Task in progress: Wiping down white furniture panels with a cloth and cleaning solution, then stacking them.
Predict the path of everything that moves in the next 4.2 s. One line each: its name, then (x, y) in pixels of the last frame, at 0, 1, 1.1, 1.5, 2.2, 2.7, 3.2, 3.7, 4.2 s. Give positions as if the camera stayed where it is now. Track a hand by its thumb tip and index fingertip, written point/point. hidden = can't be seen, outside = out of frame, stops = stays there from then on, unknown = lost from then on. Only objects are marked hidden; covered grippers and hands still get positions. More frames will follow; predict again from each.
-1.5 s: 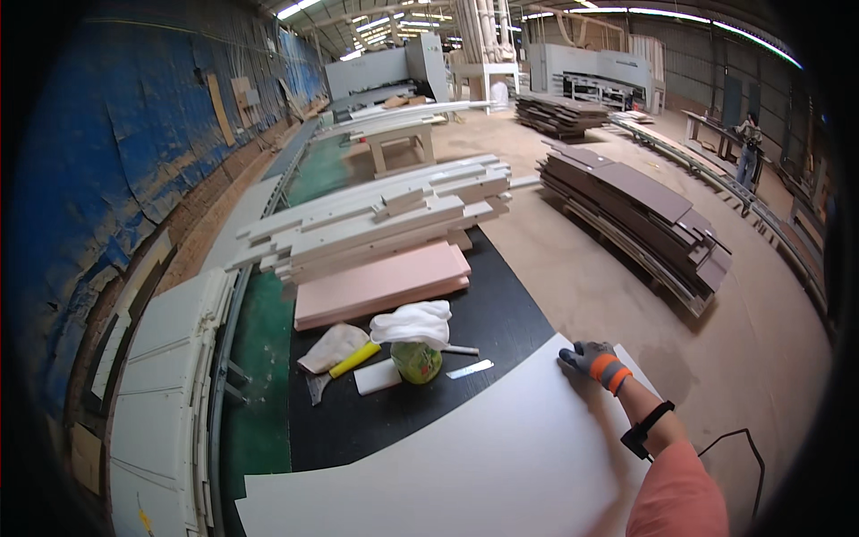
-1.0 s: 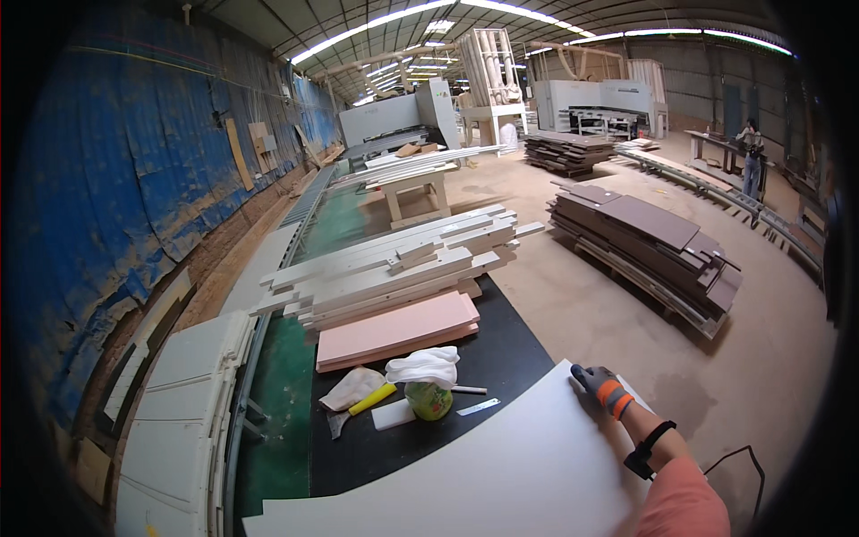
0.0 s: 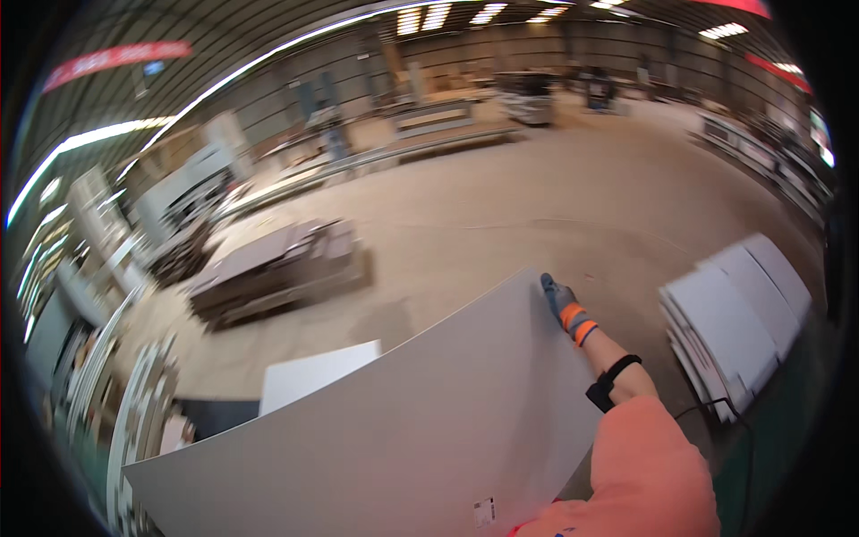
large white panel with label: (403, 450) (713, 373) (732, 375) (785, 377) hidden hidden (811, 327) (793, 315) (779, 324)
left hand: (267, 470)/(262, 467) (614, 317)/(590, 316) (631, 299)/(612, 305) (741, 283)/(728, 300) (799, 335)/(787, 345) (793, 309)/(786, 321) (782, 291)/(776, 302) (765, 279)/(758, 286) (775, 270)/(773, 271)

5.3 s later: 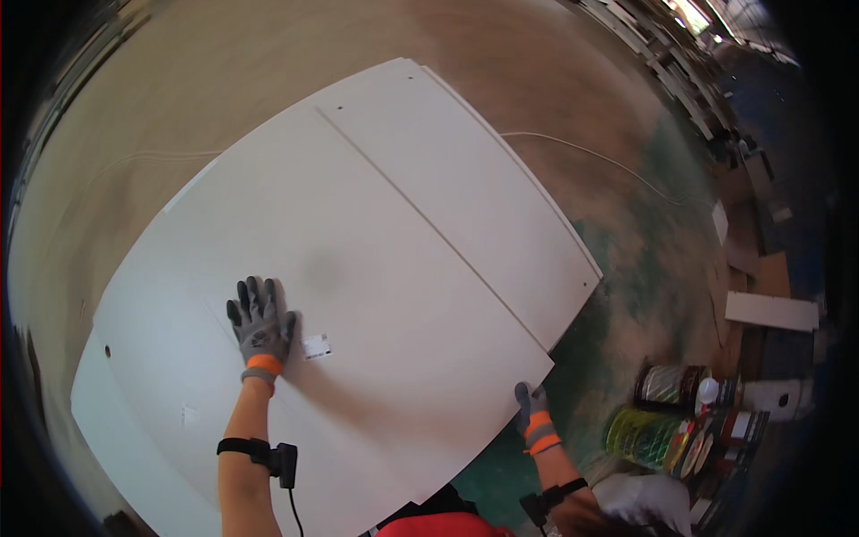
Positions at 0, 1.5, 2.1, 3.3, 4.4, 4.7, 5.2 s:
large white panel with label: (369, 302) (344, 312) (310, 275) (310, 275) hidden hidden hidden
left hand: (291, 318)/(269, 285) (287, 375)/(251, 350) (393, 497)/(379, 481) outside outside unknown
right hand: (518, 384)/(524, 379) (478, 402)/(471, 406) (424, 476)/(428, 472) outside outside (139, 535)/(143, 534) unknown

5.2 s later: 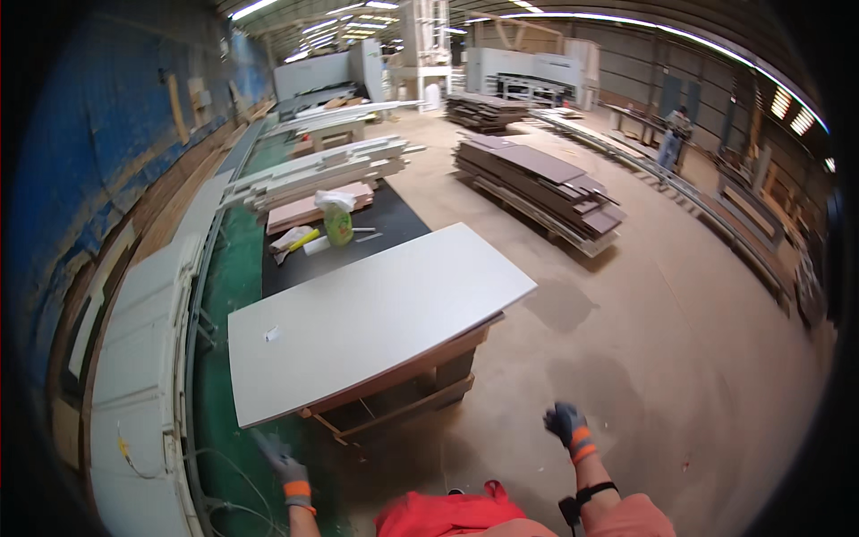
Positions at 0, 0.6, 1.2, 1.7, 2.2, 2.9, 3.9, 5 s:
white wiping cloth: (334, 200) (334, 200) (327, 214) (323, 221) (379, 267) (377, 290) (384, 248) (348, 269)
green plastic bottle with yellow cap: (338, 224) (338, 224) (336, 237) (326, 250) (341, 309) (342, 294) (338, 260) (327, 239)
left hand: (282, 456)/(251, 435) (236, 409)/(236, 417) (247, 344)/(239, 338) (338, 259)/(301, 241) (338, 319)/(324, 294) (327, 305)/(330, 273) (340, 279)/(328, 251) (319, 253)/(302, 246)
right hand: (557, 406)/(552, 405) (382, 245)/(385, 226) (333, 215)/(326, 206) (329, 221)/(319, 207) (385, 251)/(378, 256) (391, 274)/(372, 282) (407, 232)/(386, 234) (344, 279)/(348, 263)

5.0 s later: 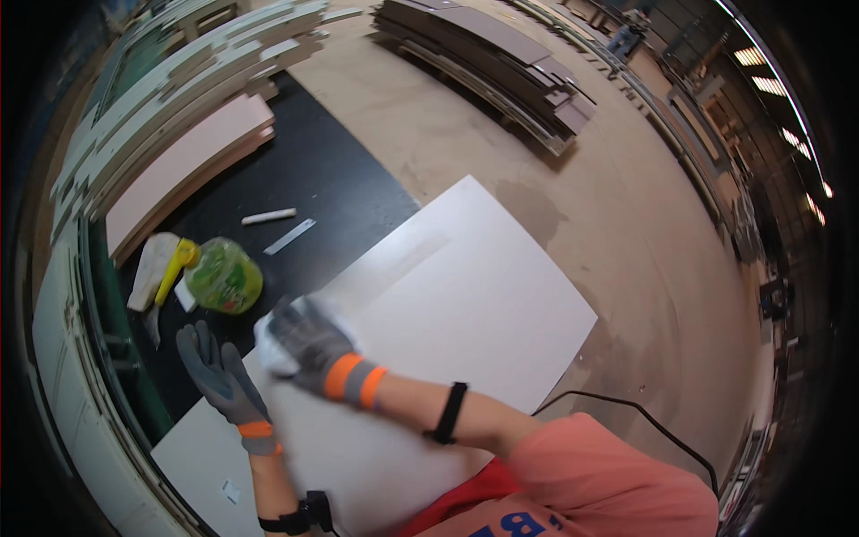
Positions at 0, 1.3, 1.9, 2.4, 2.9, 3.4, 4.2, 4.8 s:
white wiping cloth: (290, 341) (484, 212) (611, 355) (555, 304) (423, 218) (417, 225) (327, 323) (189, 464)
left hand: (224, 347)/(183, 332) (351, 357)/(318, 328) (340, 349)/(316, 320) (336, 344)/(306, 318) (351, 352)/(314, 327) (356, 344)/(314, 323) outside outside
right hand: (290, 361)/(281, 317) (468, 233)/(480, 198) (603, 355)/(603, 344) (540, 328)/(545, 287) (407, 235)/(412, 199) (395, 243)/(402, 206) (312, 341)/(316, 302) (197, 490)/(177, 455)

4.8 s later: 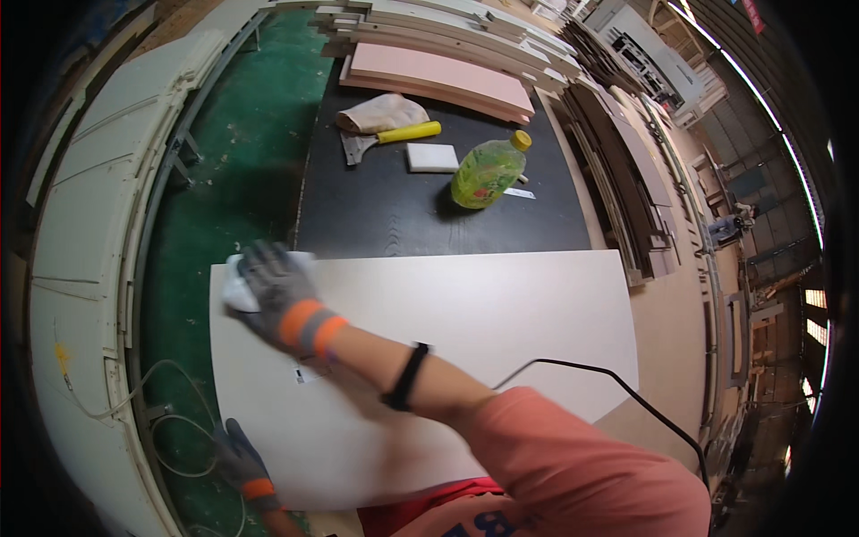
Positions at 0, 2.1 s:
white wiping cloth: (258, 281) (240, 443)
left hand: (229, 429)/(214, 426) (257, 512)/(259, 485)
right hand: (239, 311)/(248, 262) (256, 457)/(216, 431)

